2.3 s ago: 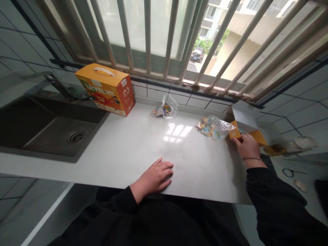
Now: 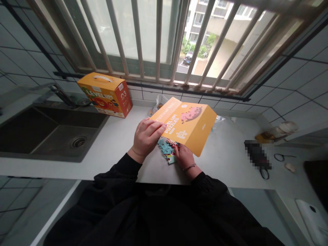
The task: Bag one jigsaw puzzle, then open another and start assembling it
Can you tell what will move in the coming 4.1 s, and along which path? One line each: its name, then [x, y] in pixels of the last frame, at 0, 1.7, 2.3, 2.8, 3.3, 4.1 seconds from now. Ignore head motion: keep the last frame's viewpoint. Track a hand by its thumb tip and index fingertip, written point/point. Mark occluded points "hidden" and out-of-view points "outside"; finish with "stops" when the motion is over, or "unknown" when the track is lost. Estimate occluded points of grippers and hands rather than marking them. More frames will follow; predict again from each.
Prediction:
small orange puzzle box with flip lid: [184, 124] [184, 152] [187, 160] [184, 164] [136, 141] [154, 138]
pile of loose jigsaw pieces: [168, 149] [158, 140] [158, 140] [158, 140] [158, 140] hidden
left hand: [161, 132]/[167, 127] [173, 151]/[175, 152] [175, 160]/[175, 162] [173, 164]/[174, 165] [130, 152]/[129, 150] [150, 150]/[151, 151]
right hand: [175, 147]/[175, 140] [180, 175]/[174, 165] [183, 190]/[181, 186] [176, 180]/[172, 175] [189, 134]/[190, 136] [175, 155]/[175, 148]

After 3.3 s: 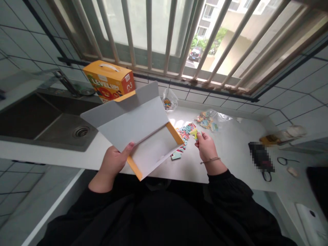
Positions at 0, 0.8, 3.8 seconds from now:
small orange puzzle box with flip lid: [141, 133] [158, 132] [234, 127]
pile of loose jigsaw pieces: [183, 137] hidden [167, 127]
left hand: [135, 144]/[133, 142] [156, 143]/[156, 144] [191, 198]/[190, 194]
right hand: [195, 130]/[194, 133] [181, 150]/[179, 143] [173, 124]/[174, 118]

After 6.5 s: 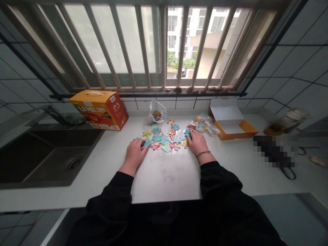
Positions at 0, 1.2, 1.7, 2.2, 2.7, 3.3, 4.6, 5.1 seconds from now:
brown and lime striped jigsaw piece: [147, 143] [147, 149] [122, 149] [120, 151] stops
lime green patterned jigsaw piece: [188, 133] [206, 130] [210, 137] [213, 144] stops
left hand: [148, 146]/[146, 142] [143, 148]/[144, 149] [125, 147]/[118, 144] [138, 142]/[134, 140] [135, 142]/[135, 142] [139, 142]/[135, 139] [138, 143]/[137, 143] [138, 142]/[137, 142]
right hand: [188, 137]/[189, 131] [212, 132]/[211, 130] [203, 135]/[203, 135] [175, 139]/[182, 130] [183, 132]/[181, 130] [172, 144]/[175, 138] [165, 145]/[166, 145] [174, 142]/[177, 141]

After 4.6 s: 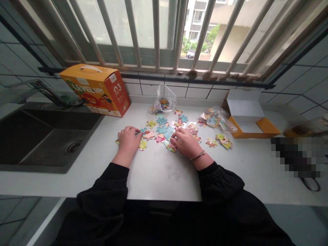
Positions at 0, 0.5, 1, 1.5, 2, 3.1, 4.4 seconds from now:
pink jigsaw piece with teal back: [142, 131] [144, 129] [147, 131] [149, 133] stops
left hand: [140, 133]/[138, 133] [140, 132]/[139, 132] [147, 133]/[145, 135] [171, 138]/[173, 132] [170, 137]/[172, 133] [162, 131]/[165, 130] [170, 133]/[171, 133]
right hand: [171, 139]/[172, 139] [181, 136]/[184, 135] [176, 135]/[181, 132] [176, 132]/[173, 132] [171, 140]/[169, 140] [176, 136]/[178, 133] [181, 129]/[179, 130]

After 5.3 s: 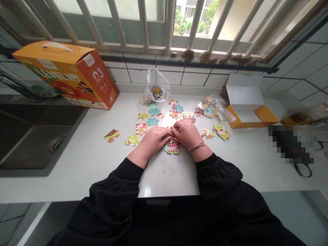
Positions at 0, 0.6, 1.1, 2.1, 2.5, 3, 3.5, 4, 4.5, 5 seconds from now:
colourful jigsaw section with teal back: hidden [159, 134] [159, 134] [156, 132] [160, 123] [160, 126] [161, 125] [157, 126] stops
left hand: [171, 138]/[172, 138] [159, 121]/[157, 116] [161, 122]/[158, 119] [154, 111]/[150, 113] [156, 117]/[156, 115] [161, 115]/[158, 120] [163, 118]/[158, 125] [154, 115]/[152, 126] [156, 114]/[154, 127] [155, 112]/[150, 126]
right hand: [173, 127]/[175, 131] [175, 117]/[175, 111] [181, 109]/[179, 111] [159, 135]/[157, 129] [162, 131]/[160, 131] [159, 129]/[162, 131] [160, 126]/[163, 126] [156, 136]/[159, 129] [156, 140]/[157, 134] [153, 143]/[156, 137]

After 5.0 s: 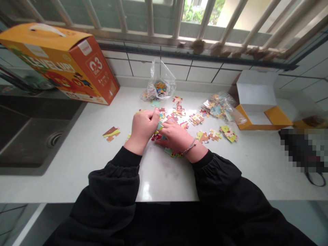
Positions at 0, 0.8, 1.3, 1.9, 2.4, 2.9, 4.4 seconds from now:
colourful jigsaw section with teal back: [159, 126] [163, 124] [167, 128] stops
left hand: [158, 109]/[152, 125] [167, 118]/[161, 130] [167, 120]/[162, 132] [168, 120]/[162, 132] [169, 124]/[165, 133] [170, 123]/[166, 132] [162, 126]/[168, 126]
right hand: [155, 143]/[158, 137] [162, 134]/[157, 126] [165, 126]/[163, 126] [167, 124]/[166, 124] [169, 126]/[167, 127] [171, 124]/[167, 124] [166, 139]/[171, 131]

